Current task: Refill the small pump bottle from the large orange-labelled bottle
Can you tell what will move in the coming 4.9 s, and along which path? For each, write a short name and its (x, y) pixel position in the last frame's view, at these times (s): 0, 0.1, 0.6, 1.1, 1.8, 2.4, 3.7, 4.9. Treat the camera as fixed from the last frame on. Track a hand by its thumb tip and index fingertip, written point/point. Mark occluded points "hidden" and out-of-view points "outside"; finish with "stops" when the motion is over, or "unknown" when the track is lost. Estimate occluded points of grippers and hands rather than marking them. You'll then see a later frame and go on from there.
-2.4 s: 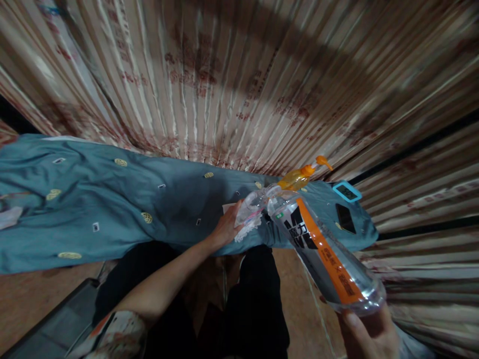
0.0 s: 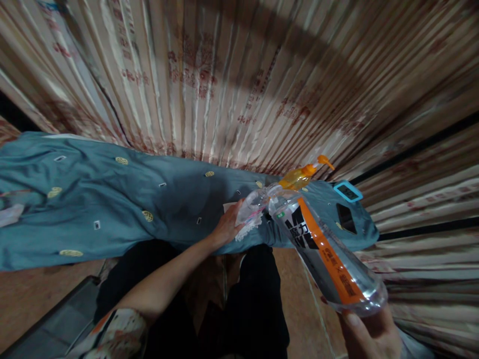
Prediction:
large clear bottle with orange label: (326, 253) (325, 253) (326, 253) (326, 253) (326, 253) (325, 252) (324, 249) (306, 238)

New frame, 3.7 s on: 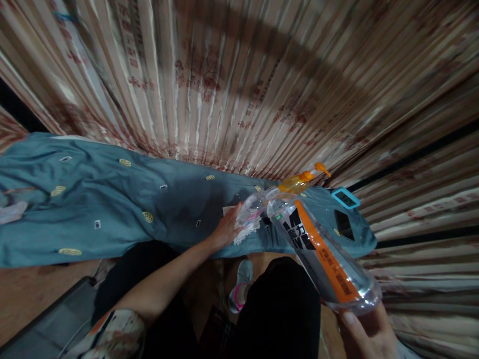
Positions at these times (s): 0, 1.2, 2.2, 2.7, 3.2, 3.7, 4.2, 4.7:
large clear bottle with orange label: (321, 254) (304, 243) (302, 246) (299, 242) (301, 240) (307, 241) (315, 243) (321, 244)
right hand: (338, 298)/(352, 276) (330, 280)/(319, 267) (333, 285)/(310, 265) (330, 276)/(310, 255) (333, 273)/(315, 253) (343, 274)/(324, 256) (353, 287)/(336, 264) (355, 287)/(344, 267)

